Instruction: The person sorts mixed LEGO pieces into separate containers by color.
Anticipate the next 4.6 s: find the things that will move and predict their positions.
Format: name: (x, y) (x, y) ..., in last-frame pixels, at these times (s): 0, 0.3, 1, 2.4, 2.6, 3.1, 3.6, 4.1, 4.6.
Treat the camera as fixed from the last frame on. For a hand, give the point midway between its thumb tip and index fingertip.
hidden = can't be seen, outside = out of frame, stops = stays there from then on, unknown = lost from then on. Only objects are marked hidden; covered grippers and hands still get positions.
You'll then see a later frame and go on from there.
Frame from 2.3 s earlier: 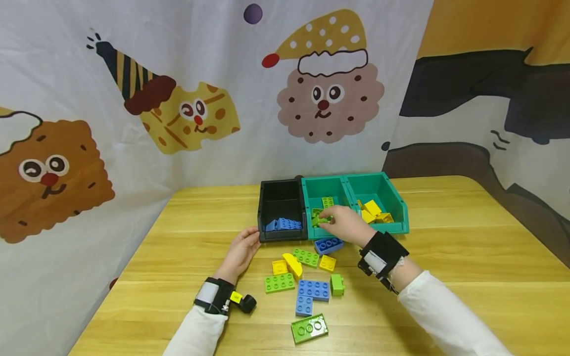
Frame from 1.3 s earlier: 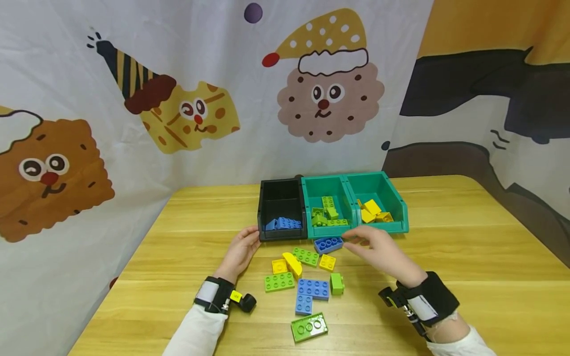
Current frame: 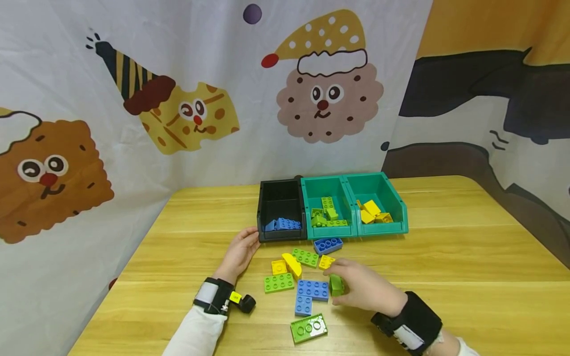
small green brick: (336, 285) (336, 286) (336, 285) (349, 260) (350, 247) (349, 217) (343, 210) (336, 209) (330, 212)
right hand: (331, 292) (334, 293) (336, 290) (349, 263) (351, 249) (349, 217) (343, 209) (338, 208) (333, 214)

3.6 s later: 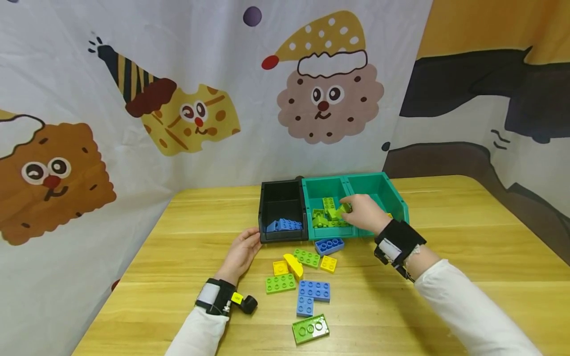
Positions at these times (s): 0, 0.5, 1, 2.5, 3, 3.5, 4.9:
small green brick: (344, 211) (337, 209) (332, 212) stops
blue rectangular brick: (330, 245) (330, 245) (330, 245) (330, 245) (330, 245) (330, 245) (347, 256)
right hand: (344, 209) (339, 209) (334, 215) (334, 219) (340, 240) (336, 260) (349, 260)

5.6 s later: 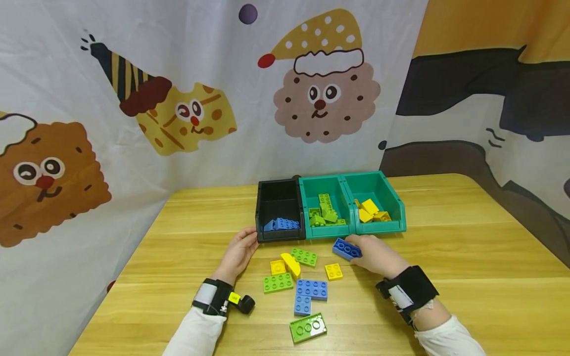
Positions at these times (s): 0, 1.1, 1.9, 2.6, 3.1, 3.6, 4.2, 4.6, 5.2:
blue rectangular brick: (347, 249) (336, 237) (303, 204) (290, 212) stops
right hand: (351, 253) (341, 240) (305, 197) (291, 212) (287, 219) (287, 222) (294, 223) (304, 232) (318, 253)

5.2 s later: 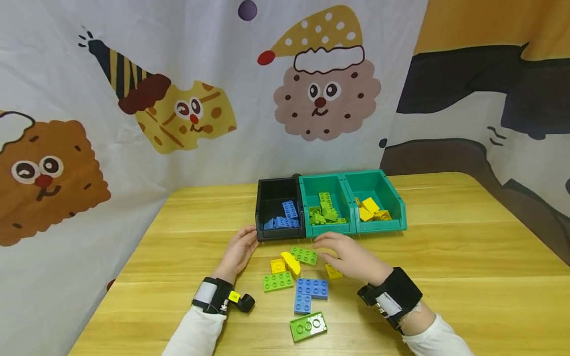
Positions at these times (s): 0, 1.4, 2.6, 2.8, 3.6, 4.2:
yellow square brick: (333, 271) (339, 274) (343, 262) (345, 249) (376, 203) (378, 208)
right hand: (318, 252) (339, 283) (343, 268) (345, 254) (376, 203) (382, 208)

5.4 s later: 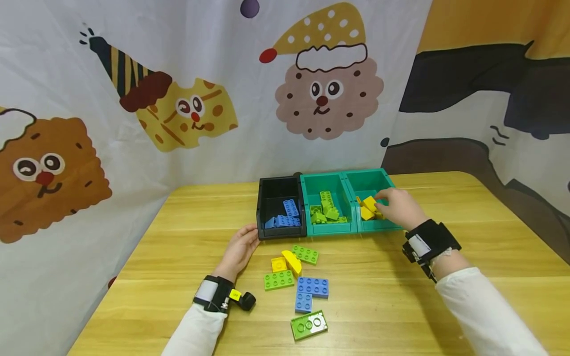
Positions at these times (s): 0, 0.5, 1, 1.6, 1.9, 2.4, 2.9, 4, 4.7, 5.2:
flat green plate: (309, 325) (309, 325) (309, 325) (309, 325) (309, 325) (309, 326) (309, 328) (317, 295) (325, 211) (324, 210)
right hand: (380, 202) (374, 215) (359, 235) (318, 284) (312, 322) (312, 335) (317, 337) (325, 303) (334, 219) (329, 215)

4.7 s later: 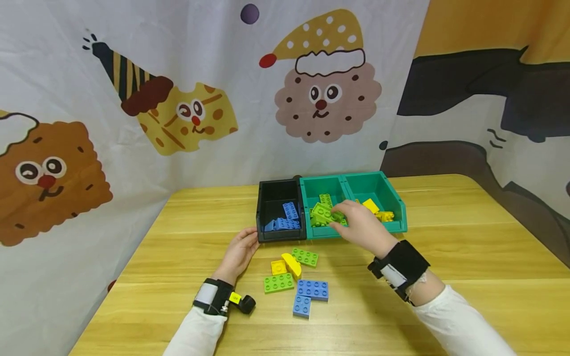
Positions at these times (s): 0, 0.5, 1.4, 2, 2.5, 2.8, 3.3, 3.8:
right hand: (333, 221) (329, 218) (320, 220) (322, 216) (327, 227) (329, 239) (326, 249) (317, 283)

